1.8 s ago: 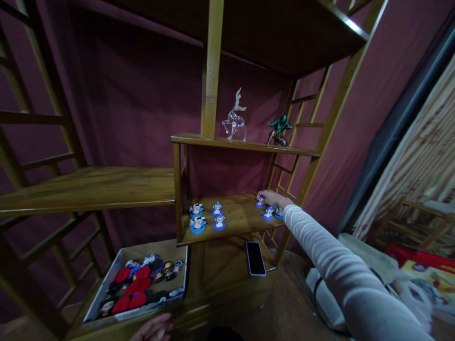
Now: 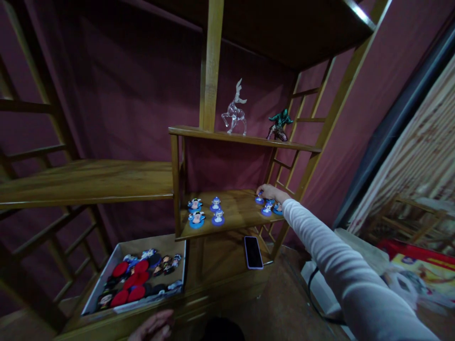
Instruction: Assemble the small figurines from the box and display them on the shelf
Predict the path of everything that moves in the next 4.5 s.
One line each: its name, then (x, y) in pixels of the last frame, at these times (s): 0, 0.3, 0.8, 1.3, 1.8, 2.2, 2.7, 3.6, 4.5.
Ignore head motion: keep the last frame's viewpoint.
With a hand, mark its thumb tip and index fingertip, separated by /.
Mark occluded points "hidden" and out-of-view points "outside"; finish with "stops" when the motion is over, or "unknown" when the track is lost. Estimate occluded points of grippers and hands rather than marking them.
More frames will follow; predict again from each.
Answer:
dark gray round base: hidden hidden hidden hidden hidden hidden (148, 264) (124, 260) (100, 263)
right hand: (260, 198)/(257, 196) (260, 198)/(257, 195) (260, 197)/(256, 193) (253, 224)/(247, 219) (168, 280)/(165, 282) (159, 260)/(158, 256) (148, 266)/(151, 261) (165, 255)/(165, 254) (173, 258)/(169, 258)

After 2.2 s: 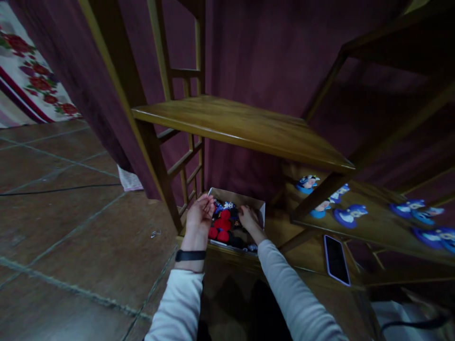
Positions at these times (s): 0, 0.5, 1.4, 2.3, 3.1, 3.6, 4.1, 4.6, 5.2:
dark gray round base: hidden (235, 214) (223, 204) (207, 199) (210, 199) (210, 199) (210, 199) (214, 199) (226, 204)
black-haired figurine with hair buns: (244, 221) (244, 221) (244, 221) (244, 221) (248, 217) (247, 216) (247, 216) (247, 216) (247, 208)
left hand: (209, 199)/(206, 196) (212, 201)/(211, 196) (225, 204)/(220, 202) (208, 200)/(206, 196) (210, 200)/(209, 196) (210, 201)/(209, 197) (209, 201)/(208, 196) (213, 201)/(212, 196) (226, 206)/(225, 202)
right hand: (240, 213)/(238, 209) (236, 217)/(236, 212) (252, 215)/(249, 213) (253, 219)/(248, 216) (254, 222)/(248, 218) (251, 234)/(245, 235) (251, 233)/(244, 230) (250, 227)/(244, 217) (253, 209)/(251, 206)

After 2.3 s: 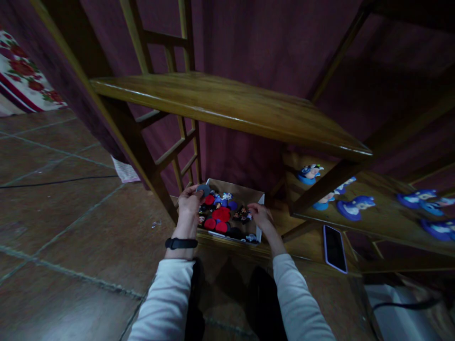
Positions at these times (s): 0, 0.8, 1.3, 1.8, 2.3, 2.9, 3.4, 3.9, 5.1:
dark gray round base: (203, 190) (206, 190) (206, 191) (206, 191) (209, 190) (222, 196) (235, 202) (236, 203) (237, 209)
black-haired figurine with hair buns: (242, 212) (245, 208) (245, 208) (245, 208) (245, 207) (245, 200) (248, 198) (245, 199) (242, 205)
left hand: (203, 192)/(201, 188) (205, 192)/(204, 188) (205, 193)/(205, 188) (204, 193)/(204, 188) (208, 193)/(207, 188) (223, 197)/(221, 194) (236, 202)/(234, 199) (238, 202)/(234, 203) (237, 205)/(234, 206)
right hand: (251, 210)/(246, 208) (252, 213)/(246, 210) (249, 226)/(243, 226) (249, 224)/(241, 221) (248, 218)/(242, 208) (251, 201)/(248, 197) (247, 200)/(247, 194) (243, 202)/(244, 194) (243, 209)/(240, 196)

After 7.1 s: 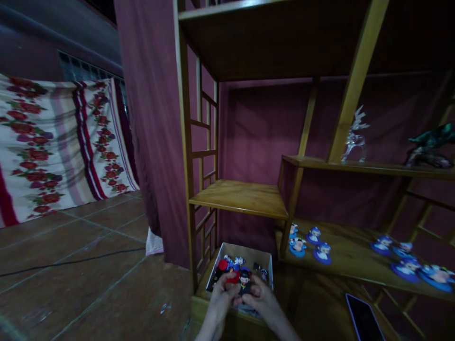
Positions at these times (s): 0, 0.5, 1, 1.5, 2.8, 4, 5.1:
dark gray round base: (245, 292) (236, 272) (224, 267) (221, 206) (215, 190) stops
black-haired figurine with hair buns: (245, 280) (237, 260) (225, 255) (223, 195) (215, 184) stops
left hand: (242, 284)/(237, 279) (230, 288)/(230, 265) (214, 286)/(217, 261) (203, 287)/(205, 276) (215, 316)/(214, 310) (224, 313)/(223, 310) (219, 257)/(219, 252)
right hand: (241, 299)/(240, 279) (229, 292)/(231, 274) (211, 299)/(218, 269) (207, 217)/(212, 200) (209, 195)/(212, 192) (212, 194)/(210, 190) (261, 276)/(256, 274)

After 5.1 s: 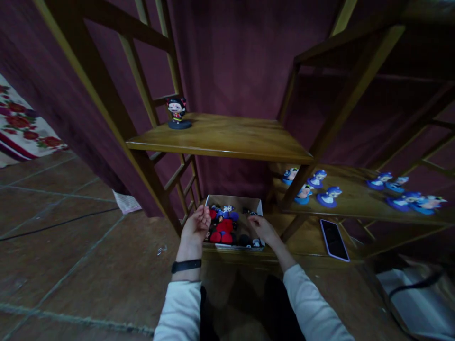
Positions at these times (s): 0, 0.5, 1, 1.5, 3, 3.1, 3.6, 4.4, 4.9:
red round base: hidden (222, 227) (244, 222) (248, 219) (251, 227) stops
purple round base: (234, 216) (234, 216) (234, 216) (234, 216) (225, 210) (218, 208) (204, 205) (232, 212) (235, 214)
left hand: (204, 213)/(202, 208) (202, 209)/(201, 205) (197, 210)/(196, 205) (202, 210)/(201, 206) (216, 208)/(215, 204) (216, 205)/(215, 203) (202, 206)/(200, 204) (229, 212)/(228, 210) (237, 211)/(235, 213)
right hand: (251, 222)/(246, 221) (224, 228)/(217, 220) (242, 227)/(239, 220) (250, 219)/(243, 215) (226, 208)/(226, 206) (219, 205)/(219, 203) unknown

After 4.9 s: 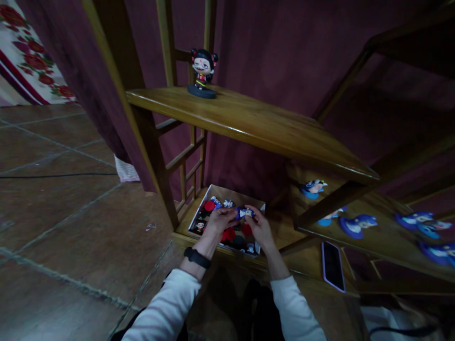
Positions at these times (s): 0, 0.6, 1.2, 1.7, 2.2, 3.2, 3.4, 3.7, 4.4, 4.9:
purple round base: (237, 213) (234, 217) (238, 218) (234, 228) (242, 246) (252, 314) (250, 316) (251, 314) (255, 310) (256, 310)
white and purple figurine: (247, 212) (243, 214) (243, 217) (238, 226) (245, 240) (253, 300) (252, 302) (253, 299) (260, 298) (260, 298)
left hand: (240, 212)/(237, 212) (237, 212)/(234, 214) (237, 217)/(232, 217) (236, 226)/(231, 225) (245, 240)/(239, 238) (252, 315)/(247, 300) (252, 314)/(246, 300) (253, 312)/(246, 295) (262, 330)/(253, 293) (263, 334)/(253, 296)
right hand: (246, 217)/(245, 207) (245, 218)/(242, 207) (245, 221)/(239, 211) (242, 229)/(234, 220) (249, 243)/(242, 231) (254, 311)/(253, 293) (254, 311)/(252, 294) (255, 312)/(252, 293) (261, 324)/(256, 303) (262, 330)/(260, 305)

